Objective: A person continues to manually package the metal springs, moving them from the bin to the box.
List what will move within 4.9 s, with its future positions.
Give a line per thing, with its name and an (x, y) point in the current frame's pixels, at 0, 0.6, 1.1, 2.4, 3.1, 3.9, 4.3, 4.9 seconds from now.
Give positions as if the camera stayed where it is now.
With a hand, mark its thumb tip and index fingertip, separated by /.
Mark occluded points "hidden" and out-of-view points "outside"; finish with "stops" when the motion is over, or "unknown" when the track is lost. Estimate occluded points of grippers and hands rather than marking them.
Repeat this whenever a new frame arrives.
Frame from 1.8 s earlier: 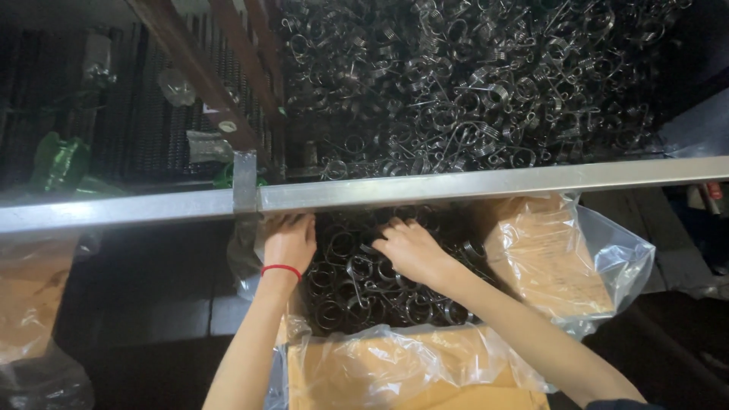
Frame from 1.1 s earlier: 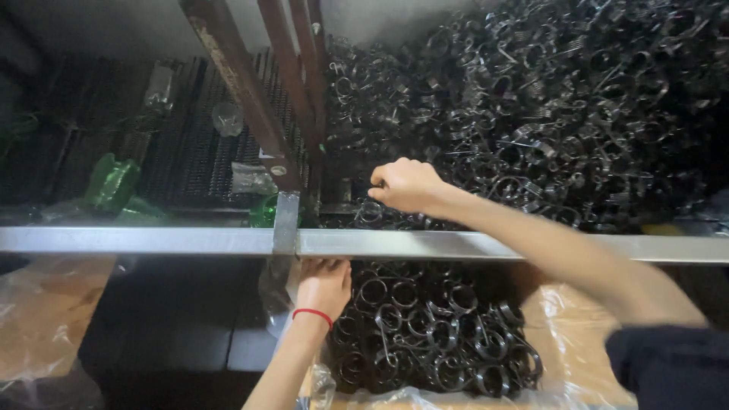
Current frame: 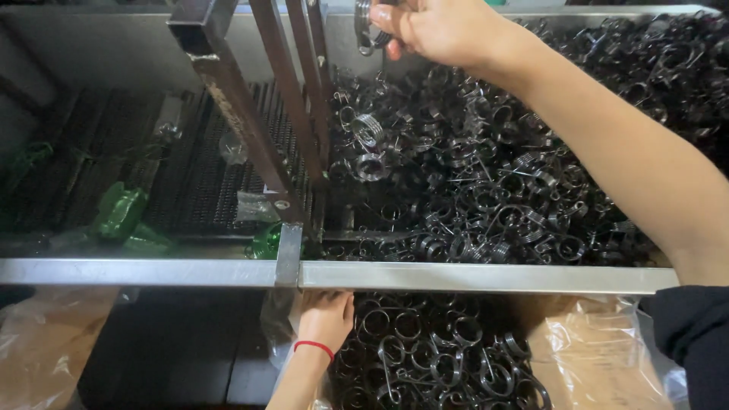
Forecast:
tangled bunch of black torsion springs: (369, 27) (458, 106) (487, 361) hidden hidden hidden hidden hidden
tangled bunch of black torsion springs: hidden hidden hidden hidden (396, 131) (438, 198) (436, 340) hidden
left hand: (351, 300)/(351, 301) (346, 296)/(347, 299) (351, 307)/(345, 312) (338, 305)/(333, 312) (344, 304)/(342, 303) stops
right hand: (378, 12)/(370, 18) (493, 84)/(491, 129) (499, 370)/(490, 354) (367, 252)/(374, 239) (412, 87)/(408, 95) (450, 163)/(439, 157) (446, 335)/(441, 314) (401, 368)/(392, 332)

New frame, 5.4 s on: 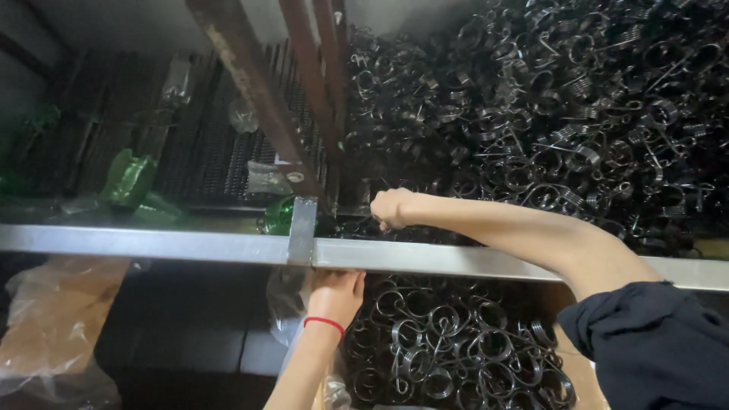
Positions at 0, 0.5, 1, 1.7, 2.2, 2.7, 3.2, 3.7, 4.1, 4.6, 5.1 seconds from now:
tangled bunch of black torsion springs: (380, 219) (426, 180) (544, 319) hidden hidden hidden hidden hidden hidden hidden hidden
tangled bunch of black torsion springs: hidden hidden hidden hidden hidden hidden hidden hidden hidden (366, 154) (485, 274)
left hand: (362, 276)/(356, 283) (371, 274)/(367, 273) (372, 283)/(369, 284) (375, 289)/(372, 290) (369, 290)/(361, 300) (368, 292)/(362, 303) (358, 294)/(350, 309) (361, 286)/(350, 300) (359, 286)/(352, 294) (363, 289)/(353, 298) (376, 286)/(374, 283)
right hand: (383, 231)/(385, 226) (434, 160)/(428, 167) (554, 309)/(547, 311) (522, 369)/(515, 334) (377, 172)/(370, 169) (355, 163)/(368, 152) (369, 150)/(373, 147) (365, 147)/(361, 145) (362, 157)/(364, 161) (390, 152)/(377, 154) (520, 289)/(511, 294)

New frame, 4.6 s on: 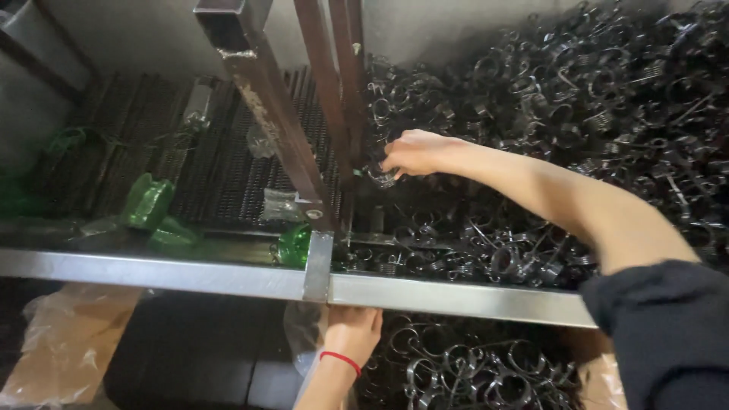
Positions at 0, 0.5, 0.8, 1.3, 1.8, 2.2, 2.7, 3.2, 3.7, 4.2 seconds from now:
tangled bunch of black torsion springs: (382, 172) (512, 305) (506, 385) outside hidden hidden hidden hidden hidden hidden
left hand: (377, 311)/(367, 321) (390, 309)/(388, 305) (393, 295)/(392, 290) (396, 297)/(397, 289) (487, 409)/(480, 355) (486, 376)/(479, 332) outside/(473, 348) (437, 326)/(417, 291) (429, 331)/(409, 296) (399, 317)/(393, 291)
right hand: (405, 170)/(393, 172) (551, 322)/(542, 328) (533, 408)/(520, 398) outside (557, 321)/(553, 320) (517, 353)/(519, 330) (506, 382)/(514, 332) (456, 376)/(455, 315) (436, 380)/(443, 313) (560, 254)/(557, 238)

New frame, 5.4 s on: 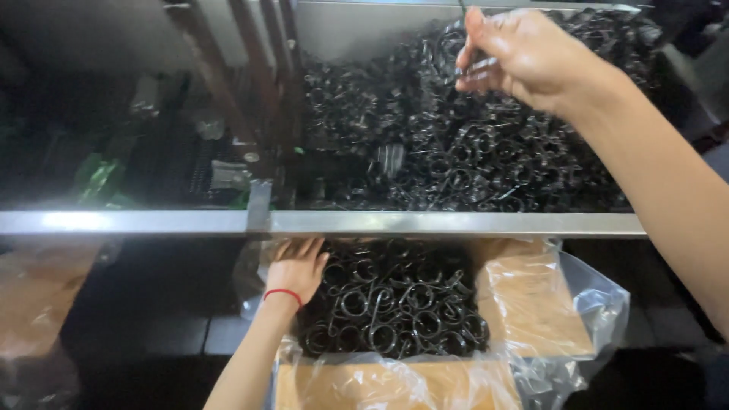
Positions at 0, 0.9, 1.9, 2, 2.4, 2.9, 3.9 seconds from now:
black metal torsion spring: hidden (358, 177) (376, 130) (384, 129) (369, 279) (305, 288) hidden
left hand: (326, 256)/(322, 238) (320, 257)/(314, 245) (328, 259)/(320, 242) (329, 255)/(321, 239) (303, 235)/(306, 227) (301, 226)/(304, 229) (312, 222)/(308, 235)
right hand: (464, 20)/(467, 60) (353, 179)/(360, 181) (383, 124)/(377, 129) (391, 125)/(387, 128) (381, 288)/(376, 282) (312, 289)/(324, 286) (315, 311)/(294, 290)

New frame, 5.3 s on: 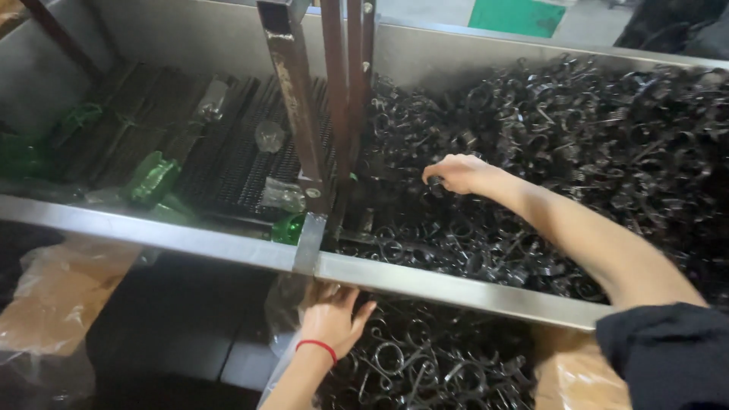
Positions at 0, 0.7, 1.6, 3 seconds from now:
tangled pair of black torsion springs: (435, 182) (477, 244) (450, 354) (445, 376)
left hand: (372, 304)/(357, 292) (379, 311)/(372, 286) (431, 379)/(416, 337) (407, 345)/(415, 339)
right hand: (449, 176)/(424, 178) (487, 236)/(480, 231) (501, 353)/(478, 331) (463, 384)/(451, 372)

